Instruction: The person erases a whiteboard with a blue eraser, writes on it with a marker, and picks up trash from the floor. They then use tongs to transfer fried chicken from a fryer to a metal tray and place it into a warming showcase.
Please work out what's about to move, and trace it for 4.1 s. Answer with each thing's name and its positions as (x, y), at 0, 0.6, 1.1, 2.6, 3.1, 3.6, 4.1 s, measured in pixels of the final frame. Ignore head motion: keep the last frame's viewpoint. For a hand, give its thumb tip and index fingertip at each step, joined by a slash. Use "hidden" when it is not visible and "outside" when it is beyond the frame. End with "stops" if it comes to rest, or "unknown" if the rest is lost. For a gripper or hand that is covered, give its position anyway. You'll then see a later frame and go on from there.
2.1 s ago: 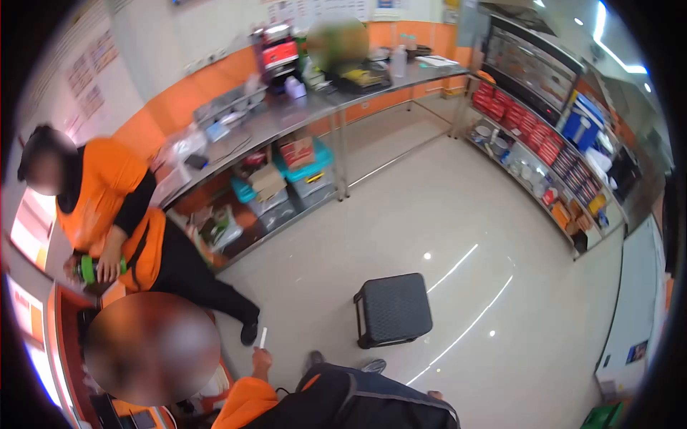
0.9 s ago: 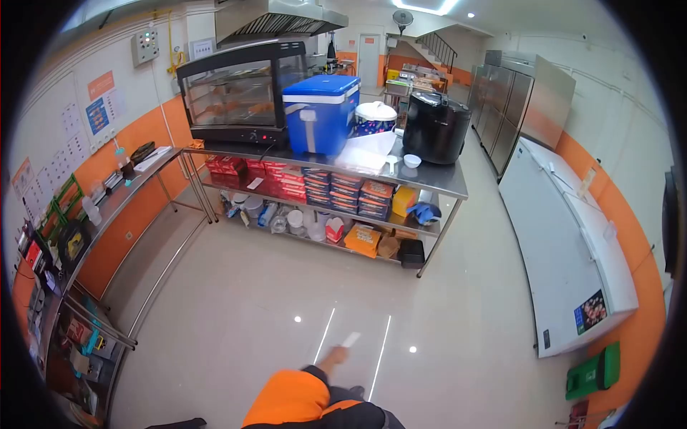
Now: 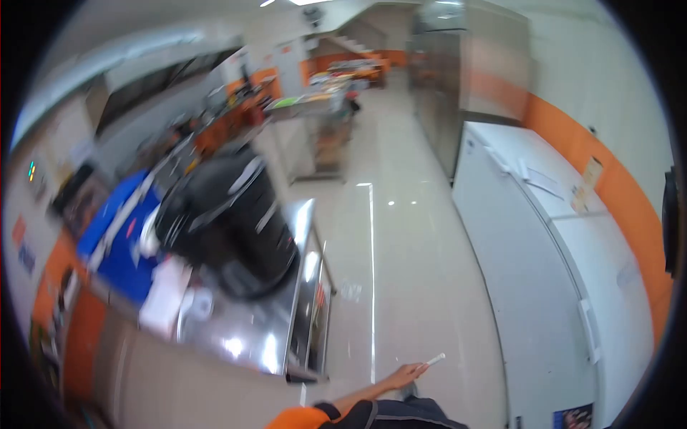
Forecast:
white marker: (435, 360) (397, 206) (361, 140) (221, 128) (199, 141) (199, 150) (198, 157)
left hand: (427, 365)/(426, 371) (398, 207)/(393, 211) (368, 138)/(365, 141) (223, 126)/(226, 127) (201, 139)/(204, 140) (198, 158)/(200, 159) (198, 157)/(200, 158)
right hand: (468, 414)/(469, 418) (398, 197)/(397, 201) (351, 120)/(359, 121) (220, 121)/(220, 124) (208, 129)/(208, 130) (165, 136)/(165, 136) (165, 128)/(165, 128)

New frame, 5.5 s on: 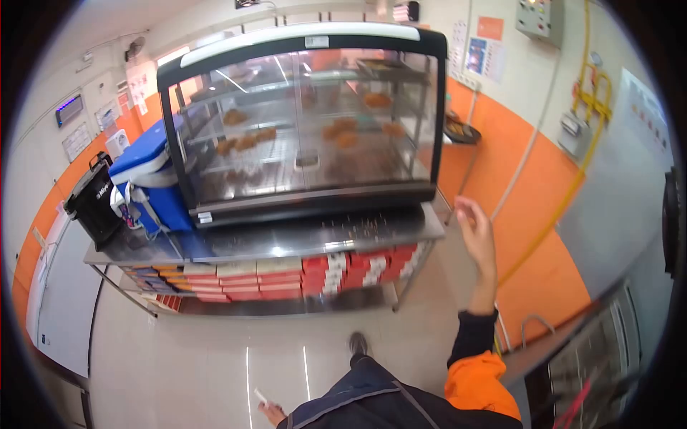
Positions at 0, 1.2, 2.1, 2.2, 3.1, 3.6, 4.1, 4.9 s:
white marker: (262, 399) (275, 226) (290, 203) (289, 205) (114, 284) (66, 297) (64, 245) (80, 199)
sliding glass showcase door: (365, 123) (276, 102) (333, 86) (328, 89) hidden hidden hidden hidden
left hand: (265, 398)/(263, 398) (279, 231)/(282, 231) (293, 206)/(299, 205) (289, 210)/(292, 209) (112, 293)/(111, 300) (70, 304)/(71, 306) (63, 251)/(62, 250) (81, 204)/(81, 204)
right hand: (458, 217)/(457, 205) (322, 138)/(317, 123) (353, 94)/(352, 90) (308, 143)/(308, 141) (106, 282)/(113, 287) (58, 292)/(61, 294) (62, 244)/(62, 245) (75, 199)/(77, 198)

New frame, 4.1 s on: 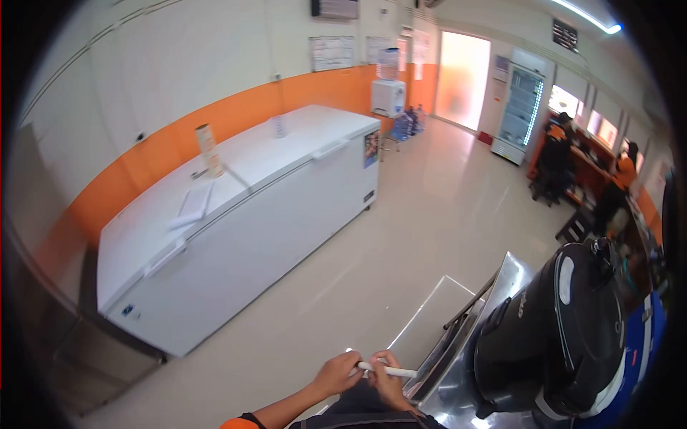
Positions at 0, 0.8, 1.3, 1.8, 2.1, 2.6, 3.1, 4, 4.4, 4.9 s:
white marker: (386, 370) (376, 169) (409, 131) (386, 100) (372, 92) (359, 82) (349, 82) (334, 82) stops
blue whiteboard eraser: hidden (391, 48) (391, 48) (391, 48) (391, 48) (392, 48) (368, 43) (346, 44) stops
left hand: (363, 372)/(359, 364) (369, 176)/(370, 176) (403, 138)/(403, 139) (386, 104)/(386, 105) (375, 92)/(377, 94) (363, 83)/(365, 85) (352, 83)/(354, 84) (337, 82)/(339, 84) stops
right hand: (372, 359)/(371, 360) (365, 159)/(370, 161) (400, 121)/(403, 124) (385, 96)/(385, 96) (391, 69)/(390, 67) (395, 49)/(396, 48) (368, 44)/(371, 41) (344, 43)/(347, 41) stops

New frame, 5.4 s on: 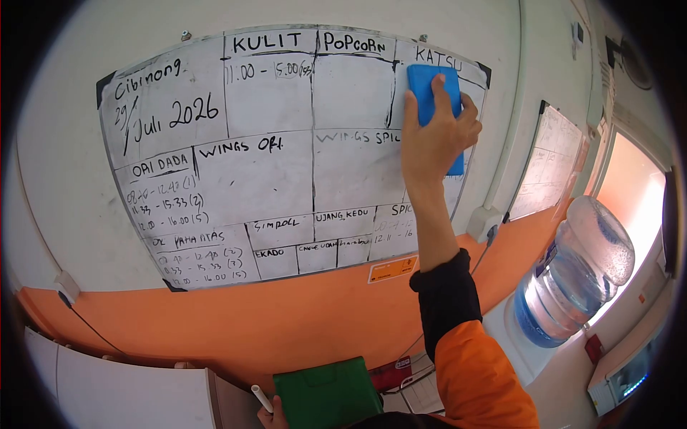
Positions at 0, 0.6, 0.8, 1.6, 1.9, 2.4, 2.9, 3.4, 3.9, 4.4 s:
white marker: (263, 399) (272, 394) (284, 394) (306, 387) (352, 368) (412, 378) (470, 105) (455, 94) (461, 97) (466, 95)
blue whiteboard eraser: (436, 118) (469, 153) (469, 154) (630, 226) (626, 232) stops
black marker cap: hidden hidden hidden hidden (345, 389) (370, 393) (296, 420) (285, 427) stops
left hand: (278, 398)/(281, 412) (287, 392)/(288, 409) (294, 392)/(294, 410) (322, 391)/(316, 406) (367, 381)/(348, 392) (387, 382)/(372, 392) (317, 415)/(300, 427) (298, 420)/outside (301, 420)/outside (295, 418)/outside
right hand: (411, 102)/(437, 83) (447, 137)/(469, 119) (445, 144)/(466, 124) (629, 214)/(655, 230) (622, 239)/(646, 253) (397, 389)/(403, 382) (439, 94)/(440, 87) (422, 84)/(425, 78) (428, 86)/(430, 82) (435, 81)/(437, 78)

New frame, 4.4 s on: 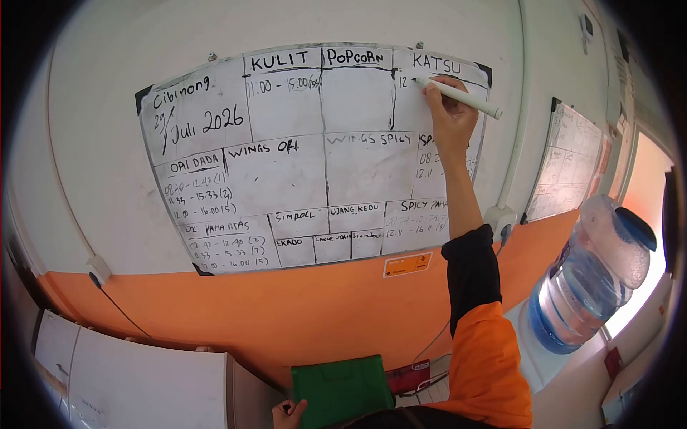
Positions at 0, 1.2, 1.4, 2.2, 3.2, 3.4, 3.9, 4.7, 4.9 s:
white marker: (459, 97) (494, 110) (494, 108) (484, 102) (493, 105) (497, 109) (502, 107) (512, 115) (511, 112)
right hand: (430, 86)/(432, 84) (468, 94)/(468, 94) (469, 93)/(470, 91) (458, 93)/(459, 91) (472, 93)/(472, 91) (473, 97)/(473, 96) (481, 95)/(481, 94) (490, 102)/(489, 100) (493, 99)/(491, 100)

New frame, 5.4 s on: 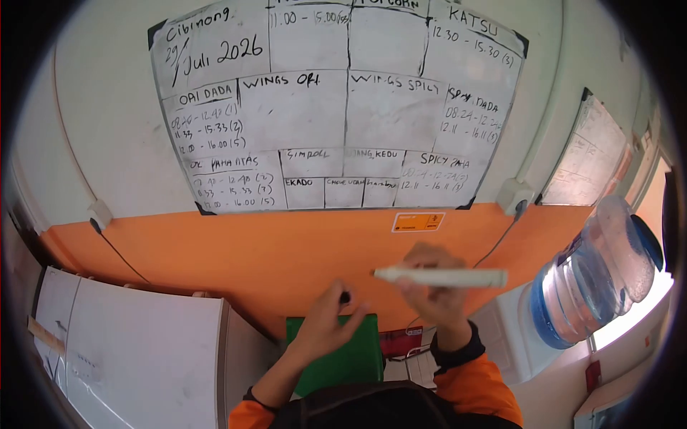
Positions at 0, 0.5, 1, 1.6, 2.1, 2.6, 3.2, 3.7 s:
white marker: (440, 277) (461, 313) hidden (659, 273) hidden hidden hidden hidden
black marker cap: (345, 297) (433, 324) hidden hidden hidden hidden hidden hidden
left hand: (364, 308)/(348, 301) (448, 336)/(448, 320) (557, 327)/(564, 301) (410, 393)/(416, 385) outside unknown
right hand: (408, 268)/(417, 257) (447, 327)/(450, 318) unknown

